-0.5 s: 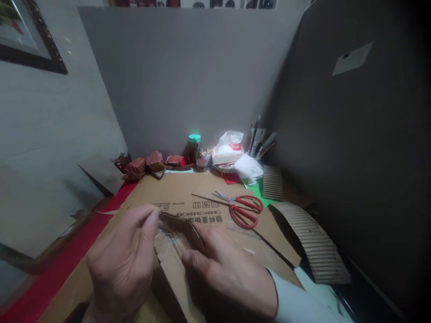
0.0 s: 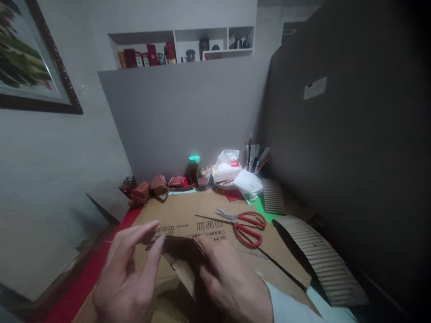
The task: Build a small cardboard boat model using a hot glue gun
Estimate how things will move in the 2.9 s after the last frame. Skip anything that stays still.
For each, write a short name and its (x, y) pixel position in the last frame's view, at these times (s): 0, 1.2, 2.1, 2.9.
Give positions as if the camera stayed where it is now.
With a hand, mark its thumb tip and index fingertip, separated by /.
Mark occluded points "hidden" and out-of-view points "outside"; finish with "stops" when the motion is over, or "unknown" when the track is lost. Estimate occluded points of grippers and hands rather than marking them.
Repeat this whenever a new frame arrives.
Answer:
cardboard boat model: (181, 269) (187, 254) (168, 286) (182, 275)
left hand: (164, 239)/(157, 226) (136, 232)/(139, 226) (148, 253)/(150, 252) (146, 233)/(146, 257)
right hand: (202, 268)/(192, 265) (190, 262)/(182, 243) (185, 286)/(176, 278) (187, 262)/(180, 257)

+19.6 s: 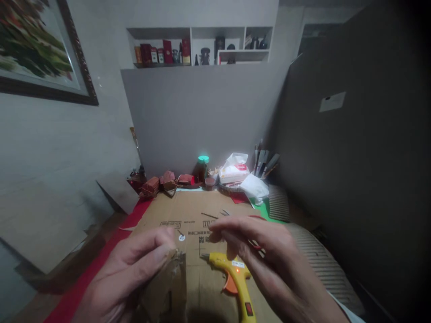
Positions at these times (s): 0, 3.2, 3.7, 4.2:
cardboard boat model: (168, 289) hidden (193, 299) (208, 320)

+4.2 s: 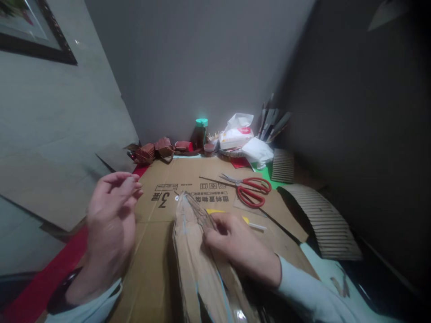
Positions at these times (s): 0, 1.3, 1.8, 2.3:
cardboard boat model: (201, 265) (213, 217) (217, 222) (215, 219)
left hand: (135, 178)/(131, 177) (180, 208)/(169, 222) unknown
right hand: (211, 237)/(218, 241) (220, 191)/(226, 204) (214, 200)/(217, 209) (206, 206)/(210, 214)

